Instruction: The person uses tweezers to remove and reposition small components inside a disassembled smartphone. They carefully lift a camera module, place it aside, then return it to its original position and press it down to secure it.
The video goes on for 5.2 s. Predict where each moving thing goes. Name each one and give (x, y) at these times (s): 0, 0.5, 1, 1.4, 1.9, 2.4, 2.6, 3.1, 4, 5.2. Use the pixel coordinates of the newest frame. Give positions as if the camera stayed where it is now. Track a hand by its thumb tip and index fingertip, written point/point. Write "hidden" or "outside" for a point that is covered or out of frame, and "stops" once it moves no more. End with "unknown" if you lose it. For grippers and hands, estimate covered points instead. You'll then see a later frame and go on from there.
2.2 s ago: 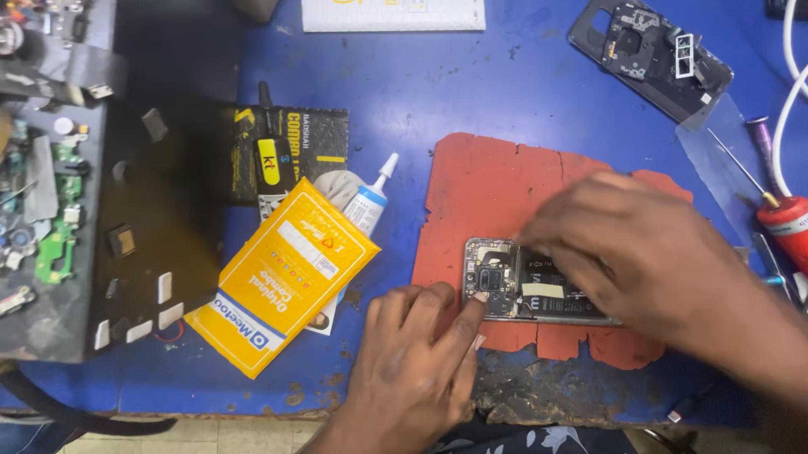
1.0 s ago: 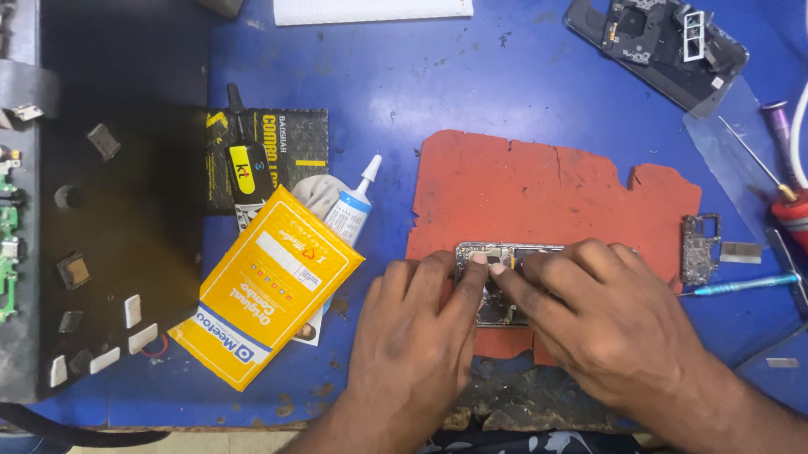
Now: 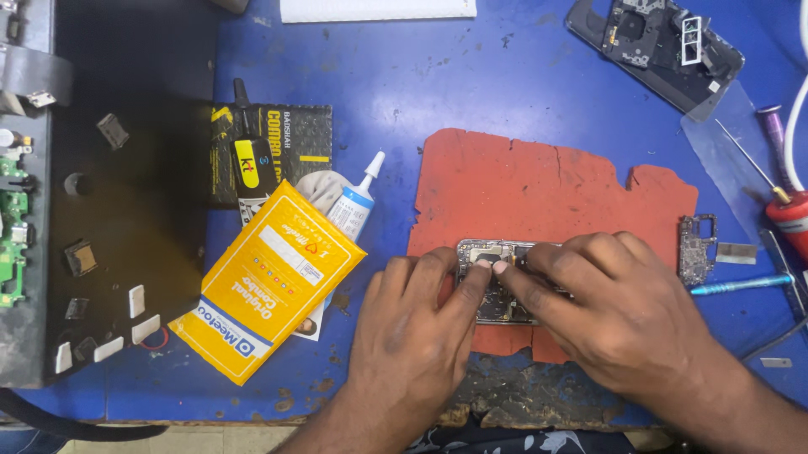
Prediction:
left hand: (473, 320)/(486, 270) (529, 332)/(544, 284) (574, 295)/(588, 255) (531, 241)/(544, 199) (524, 215)/(538, 170) (487, 199)/(498, 162) (455, 200)/(465, 164) (450, 207)/(461, 173) (454, 241)/(465, 207) (474, 274)/(489, 242)
right hand: (546, 316)/(516, 275) (598, 329)/(570, 294) (667, 286)/(651, 265) (615, 234)/(597, 212) (589, 223)/(564, 188) (547, 200)/(521, 176) (509, 196)/(492, 178) (494, 206)/(481, 192) (508, 249)/(486, 225) (513, 253)/(502, 234)

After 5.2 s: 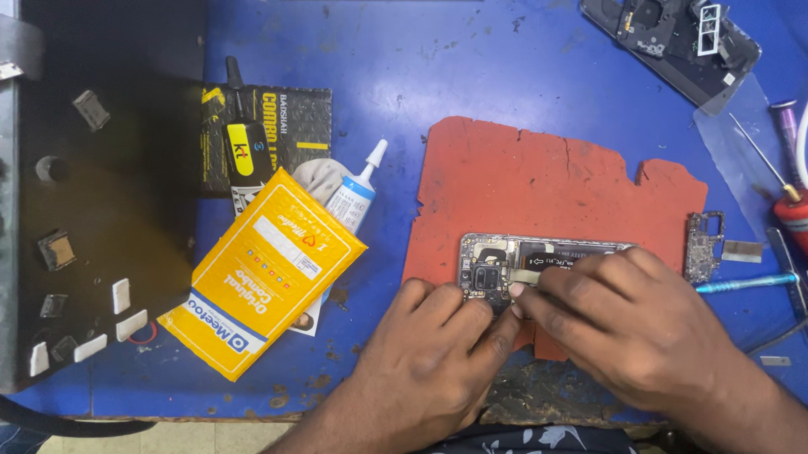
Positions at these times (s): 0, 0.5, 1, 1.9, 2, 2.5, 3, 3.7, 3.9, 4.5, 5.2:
left hand: (485, 369)/(512, 317) (473, 361)/(491, 306) (473, 350)/(488, 299) (476, 350)/(490, 304) (477, 349)/(488, 304) (474, 353)/(490, 302) (477, 353)/(493, 303) (479, 349)/(492, 298) (479, 349)/(493, 300) (478, 346)/(494, 295) (479, 344)/(499, 295)
right hand: (549, 329)/(530, 297) (540, 336)/(524, 296) (541, 310)/(520, 283) (545, 316)/(518, 277) (545, 322)/(519, 280) (524, 348)/(506, 279) (531, 341)/(515, 279) (560, 280)/(538, 262) (555, 288)/(526, 255) (551, 293)/(514, 247) (557, 303)/(520, 249)

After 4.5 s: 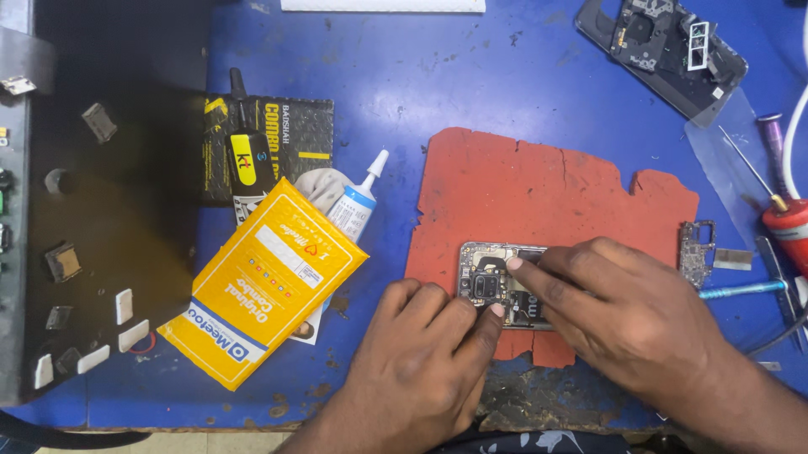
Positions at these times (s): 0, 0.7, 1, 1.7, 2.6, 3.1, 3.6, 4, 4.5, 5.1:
right hand: (552, 308)/(516, 262) (558, 318)/(523, 265) (550, 331)/(531, 277) (544, 326)/(521, 279) (540, 327)/(516, 292) (539, 330)/(511, 291) (540, 326)/(510, 295) (550, 322)/(512, 291) (536, 339)/(511, 304) (545, 354)/(526, 323)

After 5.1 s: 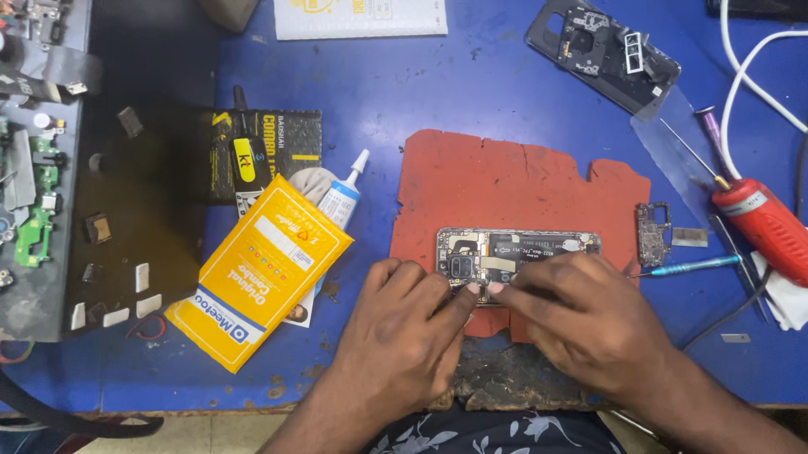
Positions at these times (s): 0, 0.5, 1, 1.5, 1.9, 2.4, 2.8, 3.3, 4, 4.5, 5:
left hand: (452, 332)/(474, 286) (453, 332)/(473, 286) (453, 331)/(470, 288) (454, 332)/(470, 287) (455, 334)/(470, 293) (474, 327)/(484, 274) (473, 333)/(482, 277) (435, 344)/(441, 307) (440, 339)/(454, 292) stops
right hand: (522, 323)/(500, 291) (522, 309)/(495, 284) (524, 309)/(496, 282) (512, 326)/(492, 284) (543, 295)/(520, 273) (534, 330)/(509, 289) (531, 340)/(503, 293) (526, 326)/(520, 249) (530, 322)/(523, 251) (525, 326)/(523, 253) (504, 323)/(499, 254)

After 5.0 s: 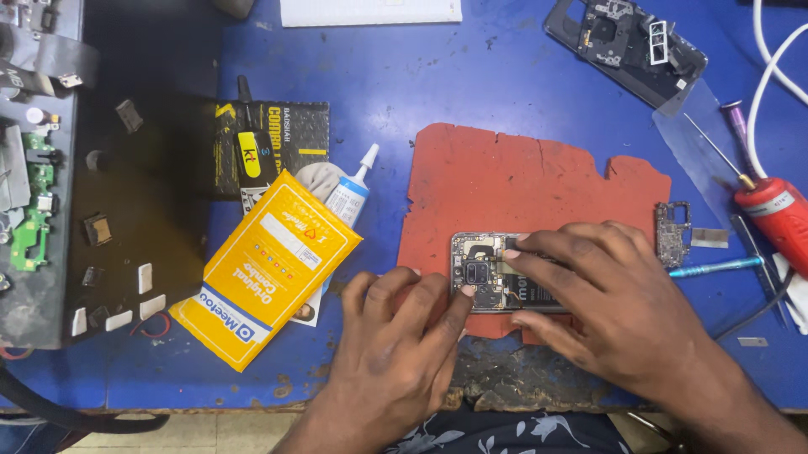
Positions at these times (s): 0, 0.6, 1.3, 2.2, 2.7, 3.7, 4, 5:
left hand: (450, 341)/(466, 293) (456, 334)/(476, 276) (454, 334)/(474, 278) (453, 333)/(472, 274) (452, 334)/(471, 275) (450, 333)/(472, 275) (450, 335)/(473, 275) (448, 333)/(480, 278)
right hand: (516, 326)/(513, 256) (505, 323)/(502, 262) (519, 340)/(502, 267) (521, 335)/(503, 264) (526, 332)/(509, 262) (531, 322)/(508, 287) (523, 326)/(498, 289) (519, 296)/(519, 276)

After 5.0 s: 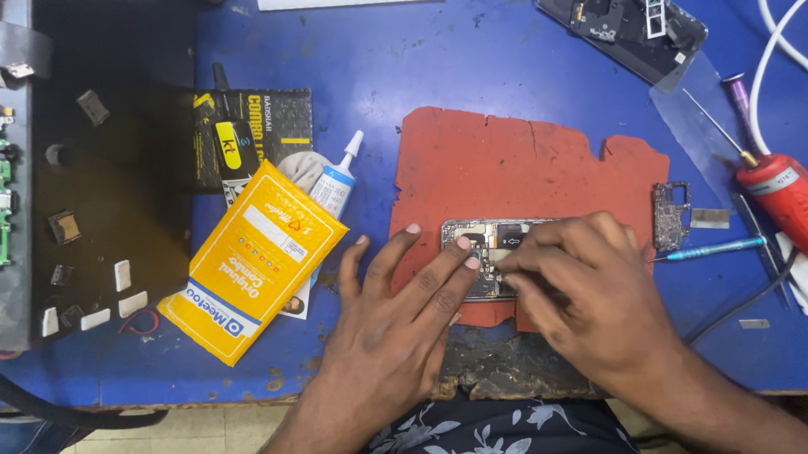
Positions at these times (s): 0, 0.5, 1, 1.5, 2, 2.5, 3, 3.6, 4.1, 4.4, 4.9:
left hand: (440, 323)/(470, 265) (437, 325)/(468, 264) (438, 324)/(469, 262) (438, 323)/(469, 261) (444, 316)/(466, 255) (464, 284)/(467, 244) (463, 277)/(462, 244) (464, 282)/(460, 218) (464, 273)/(474, 233) (467, 281)/(479, 248) (460, 276)/(469, 246)
right hand: (512, 283)/(511, 262) (502, 284)/(501, 264) (525, 285)/(498, 260) (516, 309)/(488, 269) (521, 312)/(494, 272) (518, 272)/(523, 255) (495, 270)/(497, 253) (496, 269)/(498, 252) (557, 260)/(551, 241) (534, 294)/(516, 269) (524, 297)/(508, 270)

